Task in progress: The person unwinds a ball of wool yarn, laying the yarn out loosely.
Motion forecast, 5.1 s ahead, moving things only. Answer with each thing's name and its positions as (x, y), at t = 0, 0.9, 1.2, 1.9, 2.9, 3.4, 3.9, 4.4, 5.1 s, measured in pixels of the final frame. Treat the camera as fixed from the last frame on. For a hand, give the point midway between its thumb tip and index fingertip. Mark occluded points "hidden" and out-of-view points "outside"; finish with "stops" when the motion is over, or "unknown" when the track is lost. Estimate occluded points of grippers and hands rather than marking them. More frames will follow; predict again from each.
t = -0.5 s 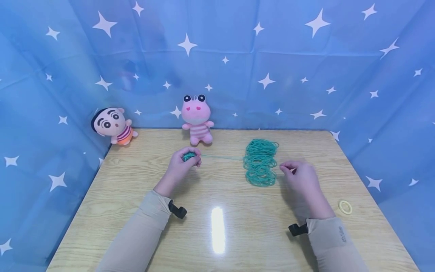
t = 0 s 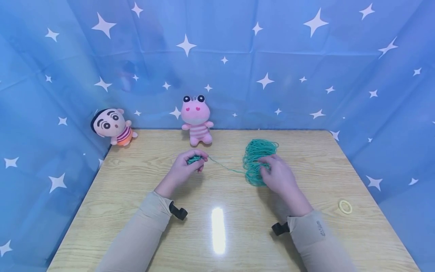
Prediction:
teal wool yarn ball: (195, 159) (196, 161) (195, 161) (203, 163) (235, 183) (234, 184) (225, 174) (212, 168) (196, 157)
left hand: (211, 159) (209, 164) (208, 164) (209, 165) (227, 174) (240, 187) (230, 178) (228, 171) (208, 158)
right hand: (263, 164) (237, 159) (252, 157) (268, 157) (252, 155) (254, 157) (261, 156) (267, 156) (285, 166)

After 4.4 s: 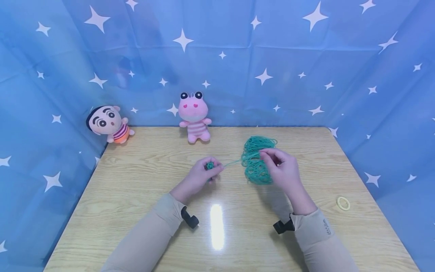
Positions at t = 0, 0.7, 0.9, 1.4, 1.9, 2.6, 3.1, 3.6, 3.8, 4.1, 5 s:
teal wool yarn ball: (210, 165) (194, 155) (195, 165) (203, 164) (202, 162) (198, 155) (204, 160) (202, 157) (202, 154) (199, 151) (204, 157)
left hand: (226, 169) (206, 156) (207, 157) (215, 165) (216, 161) (213, 154) (213, 162) (215, 158) (212, 155) (207, 153) (210, 157)
right hand: (266, 154) (284, 163) (278, 169) (223, 158) (224, 161) (239, 156) (253, 151) (271, 150) (277, 152) (277, 155) (259, 163)

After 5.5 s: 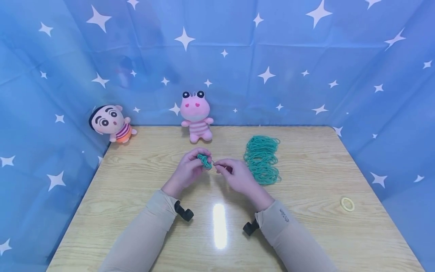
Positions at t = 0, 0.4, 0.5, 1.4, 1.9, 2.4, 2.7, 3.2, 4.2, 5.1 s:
teal wool yarn ball: (205, 161) (199, 161) (199, 161) (202, 162) (194, 154) (200, 155) (201, 157) (201, 159) (197, 159) (208, 160)
right hand: (221, 165) (228, 161) (231, 158) (267, 147) (288, 156) (246, 158) (219, 162) (240, 153) (279, 160) (234, 160)

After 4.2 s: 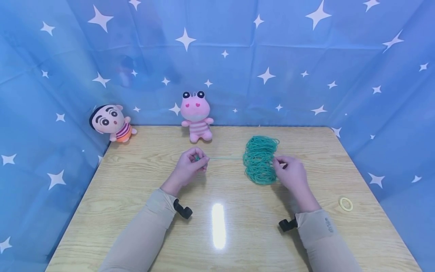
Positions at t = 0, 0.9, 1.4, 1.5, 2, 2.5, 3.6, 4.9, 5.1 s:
teal wool yarn ball: (197, 159) (208, 160) (207, 157) (207, 156) (210, 154) (208, 156) (212, 157) (204, 164) (204, 168)
right hand: (279, 160) (234, 160) (259, 156) (263, 156) (275, 154) (276, 162) (265, 149) (269, 161) (237, 160)

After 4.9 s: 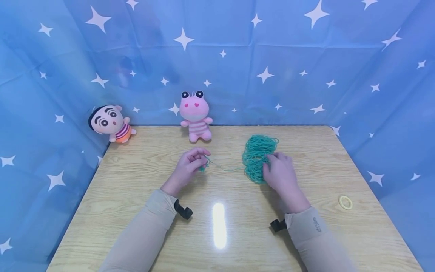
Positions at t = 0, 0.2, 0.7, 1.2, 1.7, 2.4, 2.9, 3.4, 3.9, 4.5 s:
teal wool yarn ball: (203, 164) (204, 168) (202, 170) (206, 160) (208, 157) (211, 160) (205, 157) (207, 158) (213, 161) (214, 158)
right hand: (268, 160) (236, 159) (233, 155) (272, 146) (277, 162) (227, 160) (254, 152) (270, 155) (225, 161) (248, 155)

